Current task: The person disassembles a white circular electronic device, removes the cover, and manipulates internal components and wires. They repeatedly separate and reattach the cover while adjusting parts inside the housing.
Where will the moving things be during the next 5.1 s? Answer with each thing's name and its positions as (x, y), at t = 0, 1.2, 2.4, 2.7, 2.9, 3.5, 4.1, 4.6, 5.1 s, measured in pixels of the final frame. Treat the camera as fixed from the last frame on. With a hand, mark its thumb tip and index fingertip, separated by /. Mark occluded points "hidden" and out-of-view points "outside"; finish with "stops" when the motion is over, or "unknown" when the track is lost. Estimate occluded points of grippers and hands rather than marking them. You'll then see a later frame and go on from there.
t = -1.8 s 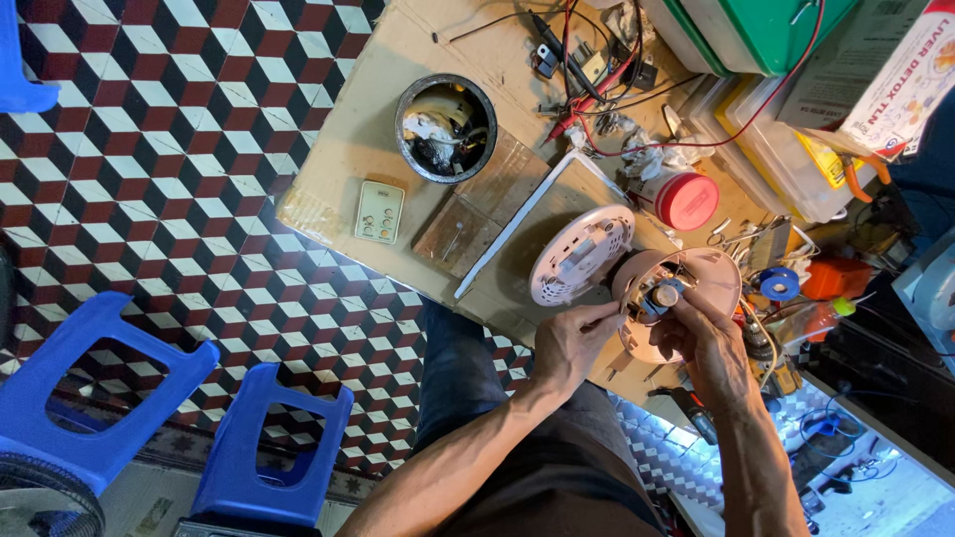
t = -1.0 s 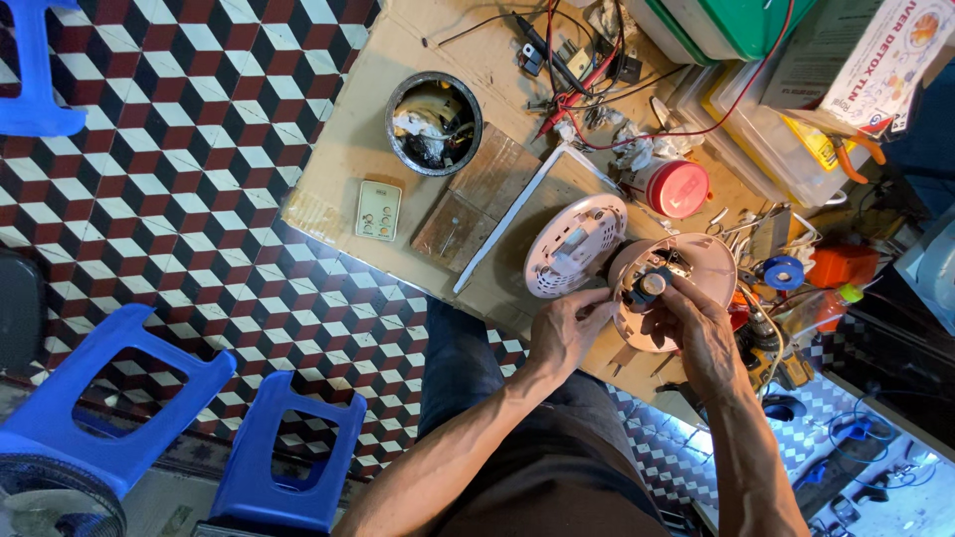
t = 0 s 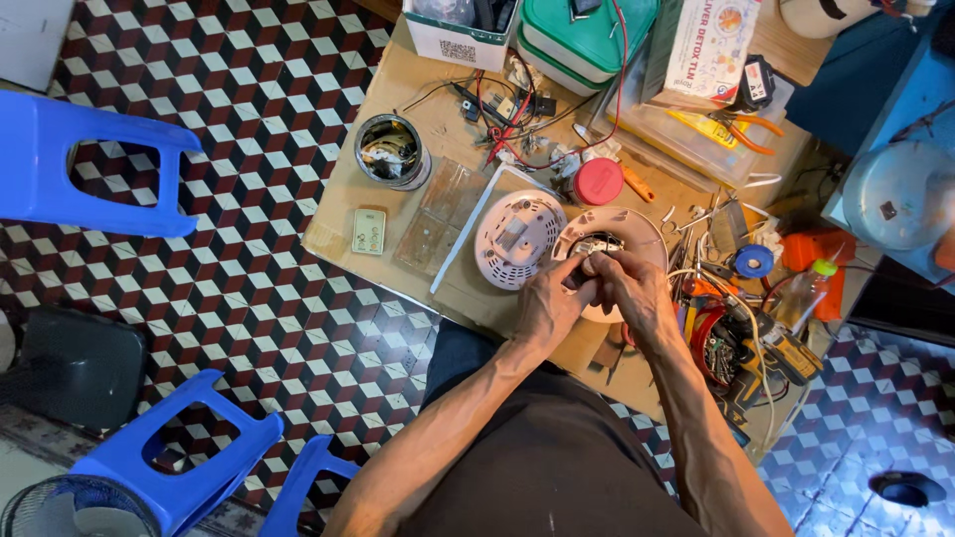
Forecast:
left hand: (599, 284)/(590, 265) (596, 302)/(584, 267) (597, 296)/(589, 264) (599, 296)/(587, 264) (592, 291)/(576, 259) (560, 270)/(554, 253) (572, 271)/(557, 255) (577, 275)/(558, 256) (570, 267)/(554, 246)
right hand: (600, 259)/(590, 274) (585, 280)/(595, 279) (604, 276)/(591, 287) (608, 275)/(594, 286) (622, 275)/(603, 265) (621, 285)/(614, 267) (584, 282)/(587, 253) (601, 262)/(595, 247) (599, 254)/(587, 242)

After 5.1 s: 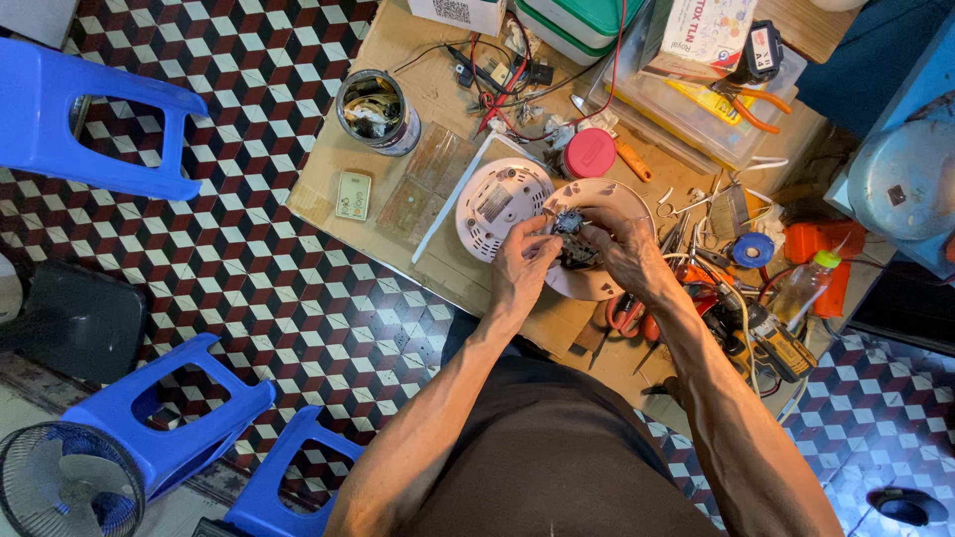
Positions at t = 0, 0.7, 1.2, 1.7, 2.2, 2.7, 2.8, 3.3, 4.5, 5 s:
pale pink round appliance housing: (597, 237) (592, 241) (593, 240) (593, 241) (593, 242) (587, 243) (590, 242) (592, 244) (635, 247) (634, 241)
black and metal thermostat assembly with round knob: (573, 236) (573, 240) (575, 240) (581, 242) (580, 244) (579, 244) (579, 244) (579, 244) (655, 259) (673, 259)
left hand: (557, 242)/(543, 222) (530, 234)/(528, 221) (550, 234)/(543, 226) (549, 222)/(540, 232) (519, 244)/(522, 235) (533, 266)/(539, 257) (541, 269)/(546, 258) (523, 252)/(542, 252) (597, 240)/(582, 231) (605, 241)/(583, 225)
right hand: (586, 230)/(576, 217) (586, 228)/(575, 215) (590, 223)/(580, 213) (635, 231)/(623, 230) (577, 266)/(587, 246) (657, 236)/(663, 225) (642, 240)/(652, 226) (624, 236)/(654, 210) (619, 283)/(649, 219) (626, 273)/(634, 255)

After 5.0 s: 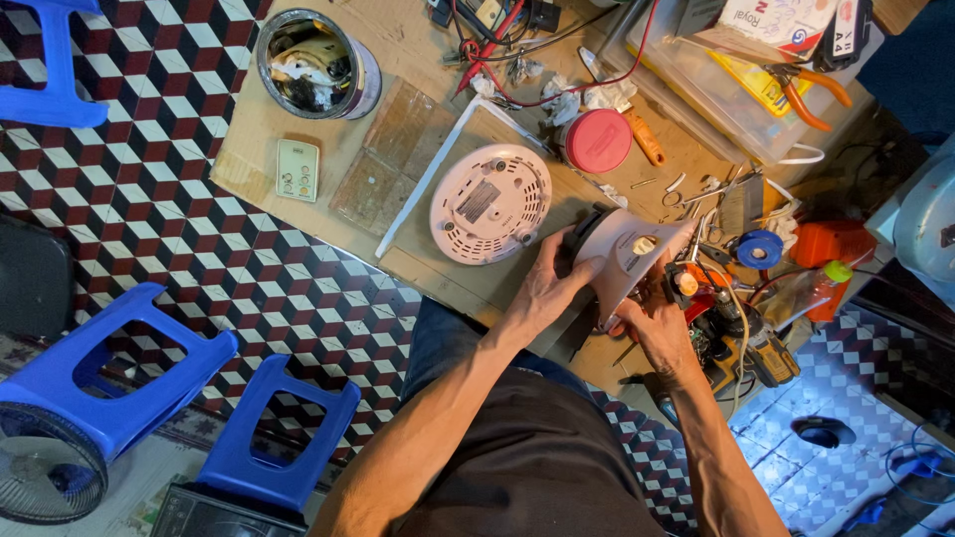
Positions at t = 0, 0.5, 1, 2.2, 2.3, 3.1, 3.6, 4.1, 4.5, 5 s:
pale pink round appliance housing: (630, 261) (636, 261) (636, 260) (632, 255) (633, 255) (634, 258) (630, 255) (628, 258) (620, 253) (603, 254)
black and metal thermostat assembly with round knob: (671, 285) (681, 285) (680, 286) (668, 284) (671, 285) (668, 289) (661, 285) (637, 274) (597, 249) (581, 258)
left hand: (597, 264)/(573, 227) (607, 269)/(575, 223) (604, 270)/(565, 229) (615, 272)/(565, 228) (616, 273)/(566, 226) (614, 276)/(564, 229) (613, 275)/(562, 226) (607, 319)/(561, 231) (568, 284)/(564, 233) (539, 289)/(545, 284)
right hand: (616, 296)/(627, 269) (625, 291)/(625, 291) (624, 291)/(634, 270) (614, 288)/(631, 258) (615, 289)/(629, 262) (617, 291)/(626, 271) (620, 298)/(642, 251) (603, 291)/(648, 229) (577, 285)/(630, 229) (558, 290)/(611, 227)

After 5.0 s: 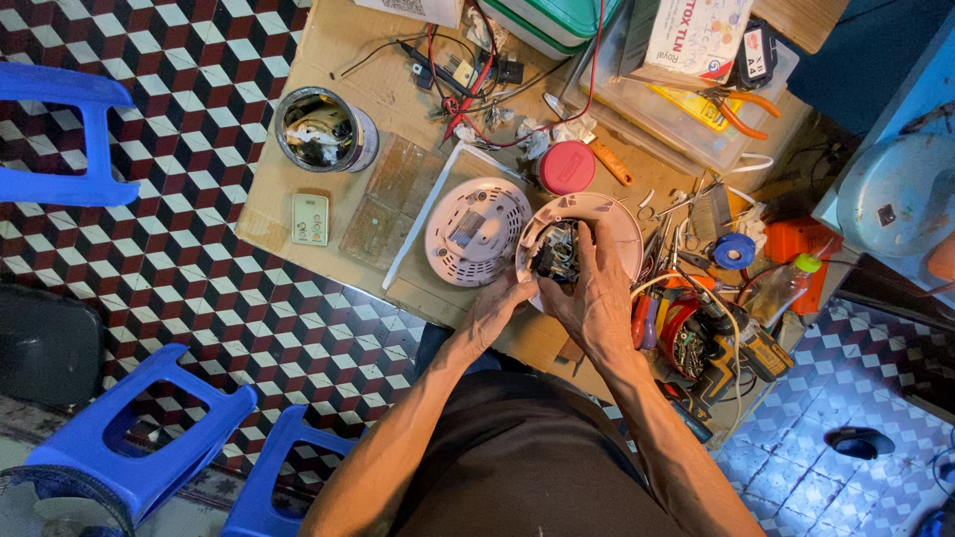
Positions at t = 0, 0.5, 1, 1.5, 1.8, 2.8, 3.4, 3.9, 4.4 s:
black and metal thermostat assembly with round knob: (560, 252) (556, 250) (564, 256) (568, 268) (572, 279) (555, 283) stops
left hand: (528, 286)/(535, 285) (519, 282)/(508, 248) (537, 282)/(525, 252) (566, 294)/(558, 253) (560, 310)/(558, 268) (536, 312)/(551, 274) (542, 308)/(549, 269) stops
right hand: (543, 284)/(580, 221) (533, 279)/(559, 232) (547, 289)/(566, 247) (576, 306)/(591, 268) (583, 301)/(575, 279) (552, 301)/(565, 275) (580, 288)/(568, 275) (579, 289)/(571, 277) (567, 290)/(567, 278)

